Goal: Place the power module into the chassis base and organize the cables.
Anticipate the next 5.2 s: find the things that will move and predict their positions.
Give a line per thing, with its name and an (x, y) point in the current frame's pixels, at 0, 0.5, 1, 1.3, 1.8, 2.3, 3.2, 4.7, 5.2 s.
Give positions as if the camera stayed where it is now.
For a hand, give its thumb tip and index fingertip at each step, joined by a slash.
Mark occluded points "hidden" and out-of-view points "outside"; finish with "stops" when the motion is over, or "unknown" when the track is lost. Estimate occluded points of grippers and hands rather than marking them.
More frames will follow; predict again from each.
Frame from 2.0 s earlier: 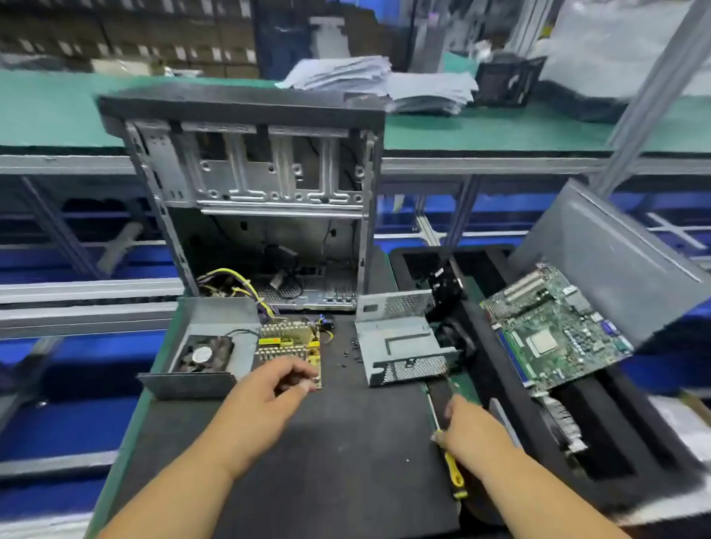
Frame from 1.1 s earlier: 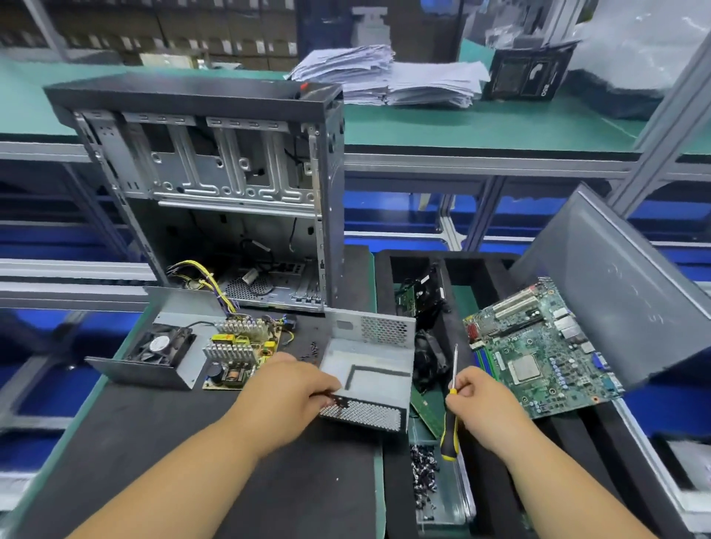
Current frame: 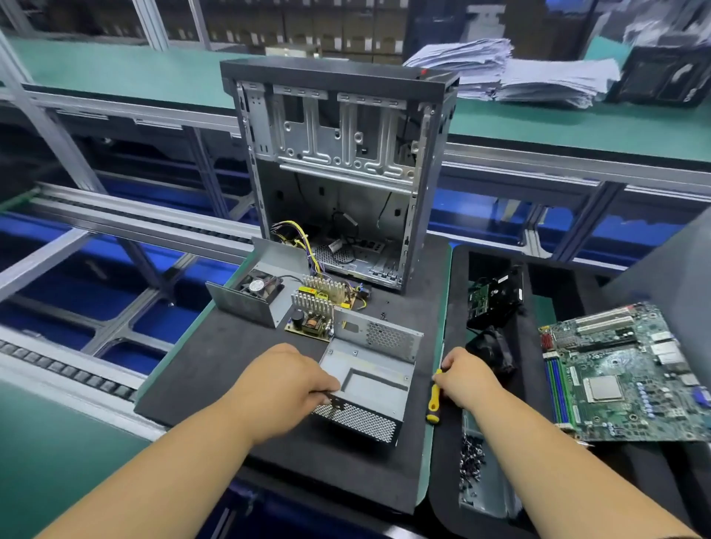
yellow and black screwdriver: (435, 395) (435, 379) stops
perforated metal chassis base: (368, 378) (368, 370) (315, 390) (296, 377) stops
power module circuit board with cables: (322, 308) (322, 308) (322, 308) (322, 308) (322, 308) (324, 309) (342, 270) (316, 358) (304, 365)
left hand: (334, 387)/(331, 391) (312, 381)/(320, 381) (283, 352)/(294, 353) (270, 333)/(285, 337) (257, 316)/(277, 293) (199, 289)/(213, 263) (206, 264)/(213, 249) (252, 244)/(241, 255) (268, 263)/(280, 251)
right hand: (437, 377)/(446, 370) (399, 331)/(404, 327) (373, 376)/(378, 374) (349, 378)/(356, 374) (351, 332)/(363, 335) (305, 294)/(321, 273) (316, 264)/(323, 231) (282, 355)/(279, 306) (271, 358)/(274, 309)

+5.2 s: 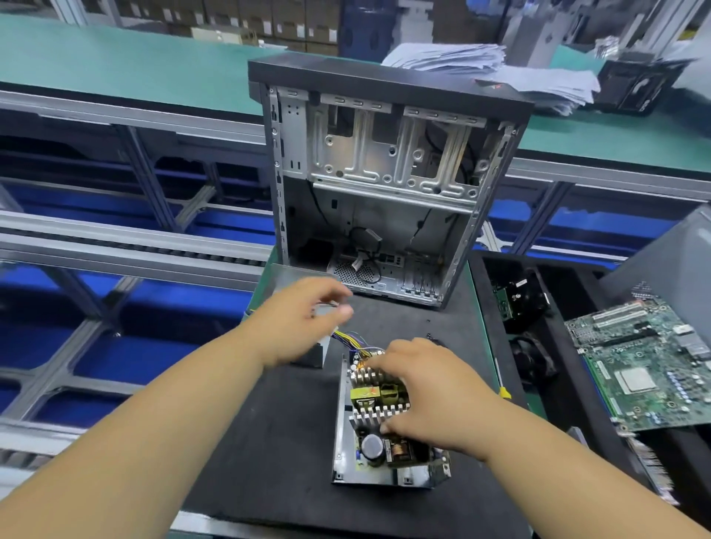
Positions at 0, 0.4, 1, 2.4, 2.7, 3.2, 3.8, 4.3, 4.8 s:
power module circuit board with cables: (389, 415) (382, 402) (391, 414) (383, 430) (385, 431) (379, 428) stops
left hand: (349, 309)/(352, 291) (382, 423)/(394, 335) (387, 426)/(396, 358) (382, 442)/(384, 384) (352, 375)/(357, 360) (343, 378)/(342, 367) (345, 378)/(341, 364) (345, 381)/(342, 368) (340, 365)/(339, 359)
right hand: (377, 423)/(360, 361) (375, 413)/(374, 344) (440, 371)/(421, 326) (394, 387)/(376, 367) (372, 404)/(373, 375) (372, 436)/(366, 378) (365, 434)/(363, 379) (367, 438)/(360, 384) (373, 396)/(371, 363)

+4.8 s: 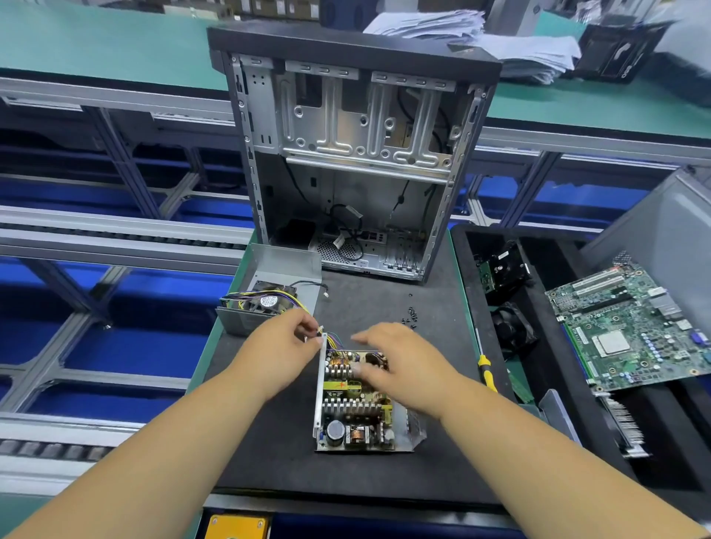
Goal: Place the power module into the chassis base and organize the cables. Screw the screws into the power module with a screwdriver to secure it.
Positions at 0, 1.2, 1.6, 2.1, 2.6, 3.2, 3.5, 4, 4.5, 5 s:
yellow and black screwdriver: (484, 363) (497, 357) (486, 354) (466, 346) (456, 343) (514, 292) (531, 286) (596, 267) (660, 270) (681, 311)
left hand: (320, 338)/(318, 333) (378, 316)/(387, 313) (369, 319)/(378, 315) (368, 326)/(376, 322) (343, 330)/(350, 324) (365, 289)/(370, 286) (381, 264)/(382, 269) (413, 257)/(413, 258) (430, 263)/(430, 260) (409, 313)/(420, 302)
right hand: (352, 365)/(351, 335) (486, 364)/(493, 358) (475, 351)/(475, 351) (452, 342)/(451, 342) (442, 337)/(440, 338) (474, 296)/(471, 287) (476, 293)/(473, 284) (501, 280)/(499, 273) (524, 280)/(530, 273) (515, 304)/(525, 302)

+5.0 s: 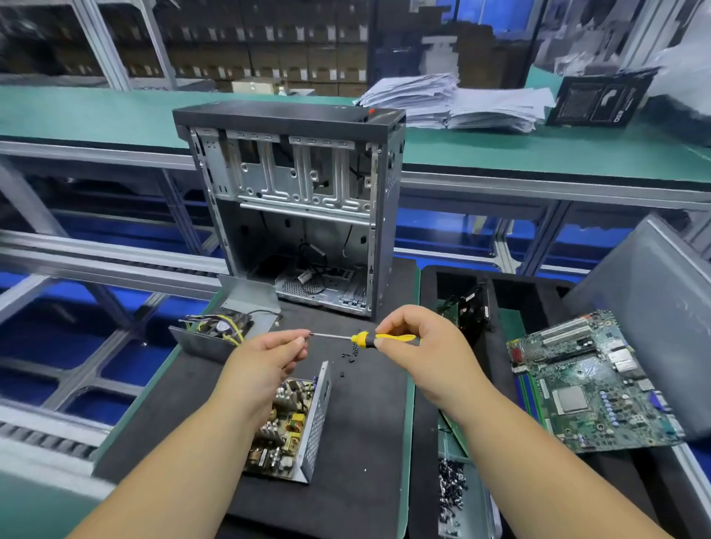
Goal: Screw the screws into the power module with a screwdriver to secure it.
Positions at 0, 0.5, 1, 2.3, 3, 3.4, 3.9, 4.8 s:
yellow and black screwdriver: (363, 339) (335, 343) (322, 324) (279, 321) (294, 317) (317, 371) (292, 419) (288, 434)
left hand: (301, 342)/(310, 332) (272, 347)/(284, 336) (267, 325)/(277, 316) (232, 331)/(239, 323) (247, 319)/(252, 290) (267, 440)/(282, 373) (273, 438)/(287, 383) (273, 435)/(289, 382)
right hand: (376, 339)/(379, 337) (349, 337)/(345, 334) (339, 319)/(333, 318) (293, 314)/(296, 309) (310, 309)/(314, 310) (325, 362)/(335, 355) (296, 414)/(295, 411) (292, 432)/(288, 425)

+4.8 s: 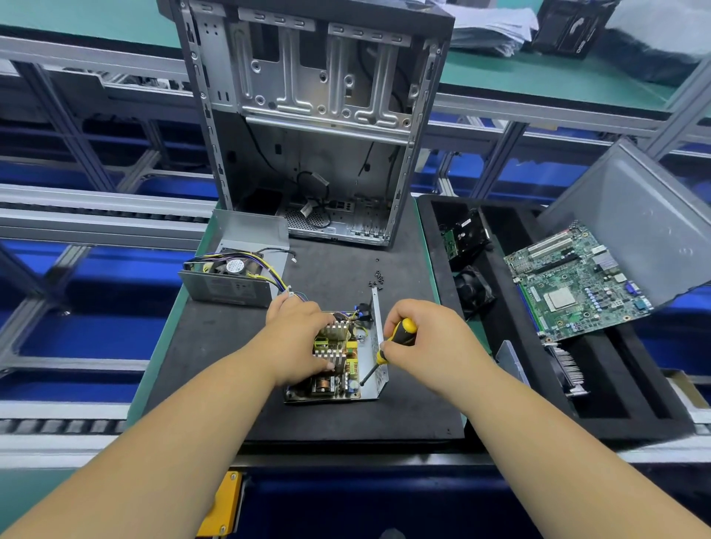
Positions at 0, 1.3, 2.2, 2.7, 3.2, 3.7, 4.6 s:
yellow and black screwdriver: (388, 350) (378, 356) (369, 361) stops
left hand: (339, 361)/(339, 311) (341, 362)/(338, 314) (349, 356)/(353, 315) (348, 356)/(352, 317) (348, 357)/(352, 321) (346, 359)/(349, 321) (350, 356)/(353, 316)
right hand: (389, 348)/(389, 342) (373, 356)/(374, 352) (363, 349)/(369, 334) (366, 342)/(373, 331) (361, 342)/(367, 332) (362, 344)/(354, 319) (364, 344)/(353, 315)

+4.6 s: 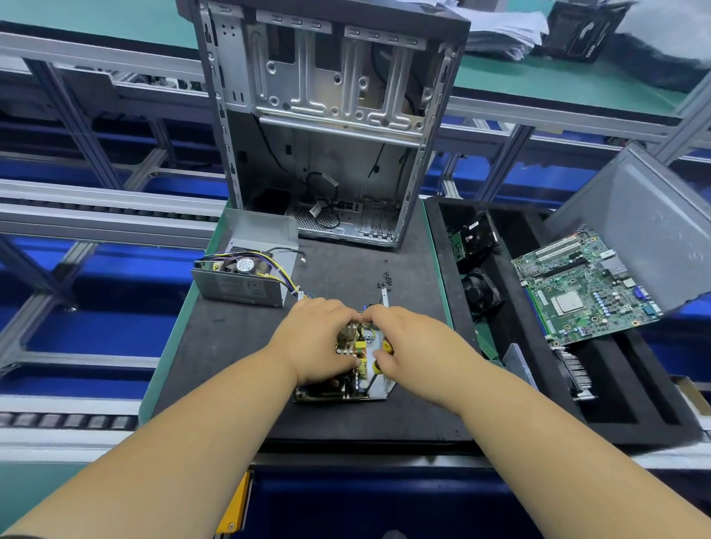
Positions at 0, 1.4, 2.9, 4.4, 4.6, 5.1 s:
yellow and black screwdriver: (379, 363) (381, 365) (386, 368) (444, 278) (458, 273) (431, 249)
left hand: (360, 357)/(363, 316) (360, 358)/(361, 318) (360, 359)/(361, 317) (346, 300)/(354, 284) (351, 285)/(361, 271) (349, 270)/(360, 257)
right hand: (376, 344)/(365, 315) (379, 346)/(362, 314) (388, 359)/(391, 351) (463, 267)/(458, 271) (474, 264)/(467, 265) (438, 246)/(434, 242)

